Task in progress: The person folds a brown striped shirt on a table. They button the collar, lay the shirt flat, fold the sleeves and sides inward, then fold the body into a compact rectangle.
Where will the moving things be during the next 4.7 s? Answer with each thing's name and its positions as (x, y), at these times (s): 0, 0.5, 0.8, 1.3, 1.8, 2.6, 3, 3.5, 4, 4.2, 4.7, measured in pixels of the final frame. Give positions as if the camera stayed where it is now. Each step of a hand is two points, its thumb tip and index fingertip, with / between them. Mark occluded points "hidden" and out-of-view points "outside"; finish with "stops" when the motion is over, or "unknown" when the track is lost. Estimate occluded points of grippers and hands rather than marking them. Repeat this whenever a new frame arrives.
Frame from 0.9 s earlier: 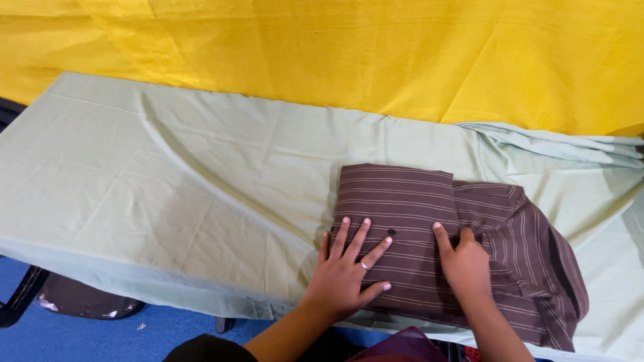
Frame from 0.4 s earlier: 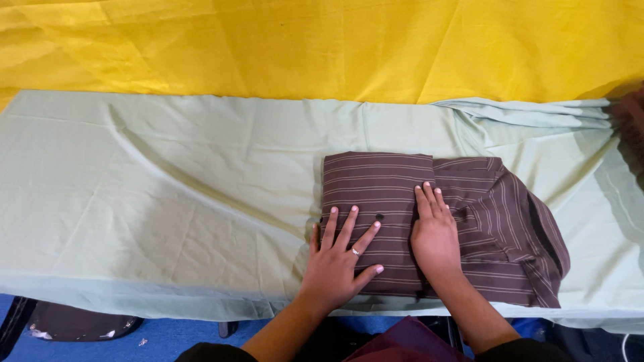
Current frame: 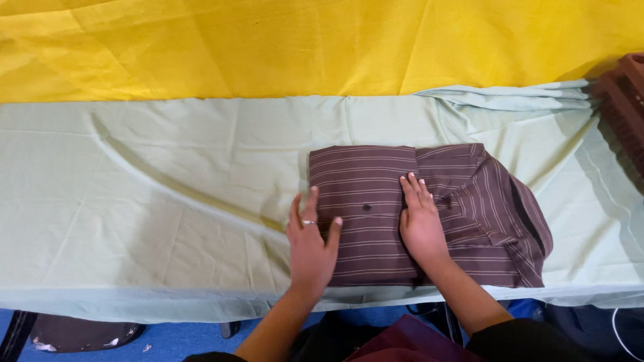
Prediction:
brown striped shirt: (427, 216) (416, 213) (409, 208) (410, 212) (414, 216) (419, 219) (413, 208) (436, 183) (419, 190) stops
left hand: (338, 220)/(313, 189) (312, 197)/(307, 195) (316, 192)/(311, 199) (310, 195)/(291, 177) (330, 171)/(314, 155) (323, 218)/(301, 207) (342, 173)/(334, 177) (454, 205)/(443, 169) (447, 229)/(446, 187) (449, 231)/(448, 189) (456, 266)/(447, 191)
right hand: (409, 209)/(404, 178) (404, 185)/(414, 173) (386, 178)/(381, 178) (375, 186)/(393, 178) (377, 192)/(397, 171) (381, 202)/(397, 179) (392, 200)/(386, 182) (487, 171)/(449, 172) (466, 202)/(475, 192) (464, 205)/(483, 189) (463, 215)/(485, 195)

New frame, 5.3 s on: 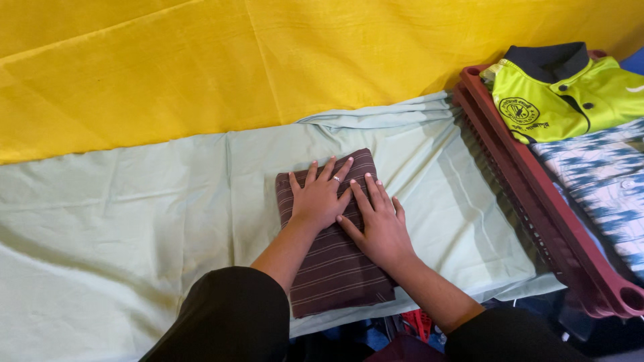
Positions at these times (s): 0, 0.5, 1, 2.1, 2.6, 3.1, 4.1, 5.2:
brown striped shirt: (335, 233) (335, 233) (335, 233) (335, 221) (353, 174) (346, 228) (349, 227) (360, 223)
left hand: (355, 190)/(353, 158) (354, 189)/(346, 162) (355, 298)/(334, 245) (315, 221)/(297, 204) (328, 203)/(351, 182) (314, 282)/(319, 254) (316, 257)/(307, 223) (305, 214)/(304, 208)
right hand: (340, 220)/(355, 181) (345, 222)/(357, 182) (344, 222)/(356, 184) (356, 214)/(387, 196) (399, 160)/(364, 150) (424, 199)/(389, 212) (399, 212)/(391, 220) (414, 233)/(399, 232)

